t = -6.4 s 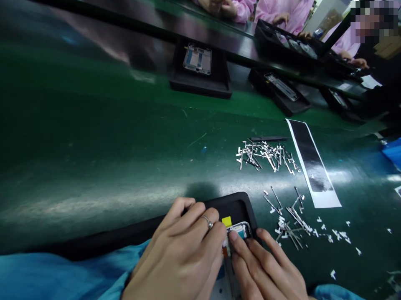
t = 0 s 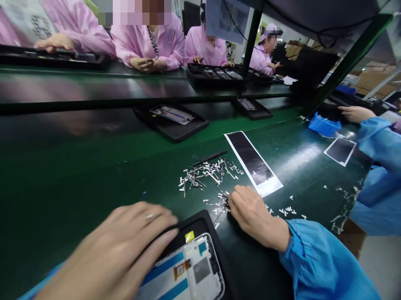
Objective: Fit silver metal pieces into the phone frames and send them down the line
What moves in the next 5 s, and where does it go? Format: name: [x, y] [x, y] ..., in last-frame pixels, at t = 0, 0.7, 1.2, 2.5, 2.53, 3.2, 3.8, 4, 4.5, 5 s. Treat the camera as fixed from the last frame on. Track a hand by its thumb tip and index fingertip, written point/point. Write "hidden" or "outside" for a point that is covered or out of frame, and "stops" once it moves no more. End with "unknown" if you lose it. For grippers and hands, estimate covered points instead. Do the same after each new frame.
thin silver metal strip: hidden [229, 193] [231, 193] [237, 203] [237, 204] [209, 251] [185, 245] stops
left hand: [155, 236]/[174, 228] [226, 192]/[224, 202] [226, 194]/[227, 207] [231, 208]/[236, 219] [231, 210]/[236, 220] [209, 257]/[203, 277] [181, 244]/[182, 261] [180, 243]/[180, 258] [177, 243]/[182, 263] [176, 244]/[184, 266]
right hand: [233, 201]/[232, 211] [237, 195]/[232, 200] [240, 195]/[240, 204] [243, 201]/[244, 213] [242, 202]/[244, 214] [248, 224]/[250, 238] [264, 234]/[251, 224] [228, 270]/[211, 260] [201, 288]/[193, 280] [201, 285]/[193, 277]

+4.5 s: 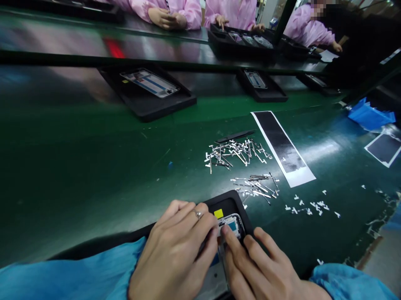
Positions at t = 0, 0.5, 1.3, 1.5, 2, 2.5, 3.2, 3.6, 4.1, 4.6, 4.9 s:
thin silver metal strip: [221, 226] [220, 225] [219, 222] stops
left hand: [215, 222]/[217, 241] [214, 222]/[217, 243] [214, 228]/[216, 238] [208, 225]/[217, 237] [204, 219]/[213, 242] [203, 221]/[213, 241] [203, 215]/[213, 234] [206, 214]/[217, 229] [210, 213]/[219, 230] [205, 212]/[213, 231] [205, 220]/[213, 239]
right hand: [243, 272]/[226, 257] [243, 270]/[225, 255] [246, 259]/[226, 254] [242, 255]/[227, 256] [239, 257]/[225, 254] [237, 257]/[225, 251] [238, 256]/[225, 252] [238, 255]/[223, 248] [240, 255]/[223, 248] [240, 248]/[224, 247] [237, 253]/[225, 247]

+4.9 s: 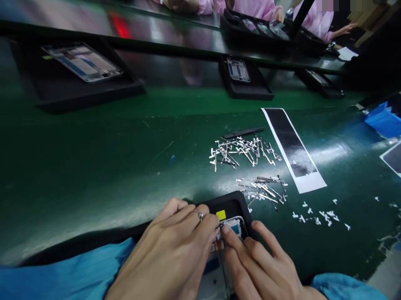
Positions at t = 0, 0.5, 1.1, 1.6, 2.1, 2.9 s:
thin silver metal strip: [221, 226] [219, 225] [220, 224] [220, 226] [213, 226] [206, 229]
left hand: [209, 227]/[215, 246] [203, 224]/[214, 244] [204, 222]/[213, 241] [206, 239]/[220, 235] [194, 235]/[208, 247] [181, 234]/[197, 243]
right hand: [243, 269]/[227, 256] [241, 274]/[226, 258] [244, 267]/[226, 257] [246, 273]/[228, 262] [235, 265]/[220, 257] [226, 268]/[220, 260]

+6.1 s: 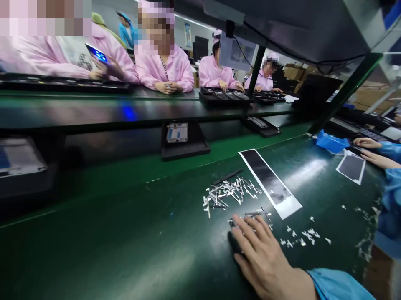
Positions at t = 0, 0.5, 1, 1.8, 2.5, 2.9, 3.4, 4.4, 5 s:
thin silver metal strip: hidden hidden hidden [248, 212] [256, 214] [262, 209] [263, 228] [274, 257] [204, 280]
right hand: [244, 250]/[234, 232] [277, 216]/[271, 205] [256, 216]/[255, 222] [262, 208]/[262, 219] [260, 217]/[257, 224] [270, 214]/[270, 223] [267, 230]/[271, 243] [282, 253]/[282, 264] [313, 240]/[313, 246]

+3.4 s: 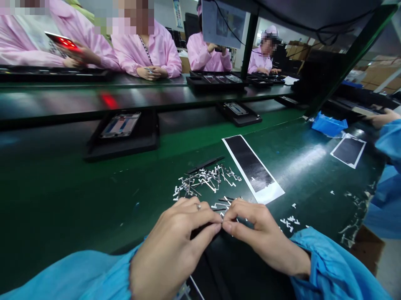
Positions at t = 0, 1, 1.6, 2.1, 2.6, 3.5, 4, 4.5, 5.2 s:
black tray with phone frame: [197, 282] [197, 282] [197, 282] hidden hidden outside stops
thin silver metal strip: [222, 220] [220, 255] [129, 282] outside outside outside outside outside outside
left hand: [220, 220]/[223, 235] [218, 269]/[217, 279] [130, 288]/outside outside outside outside outside outside outside
right hand: [225, 222]/[227, 236] [230, 250]/[227, 263] [285, 231]/[287, 236] unknown

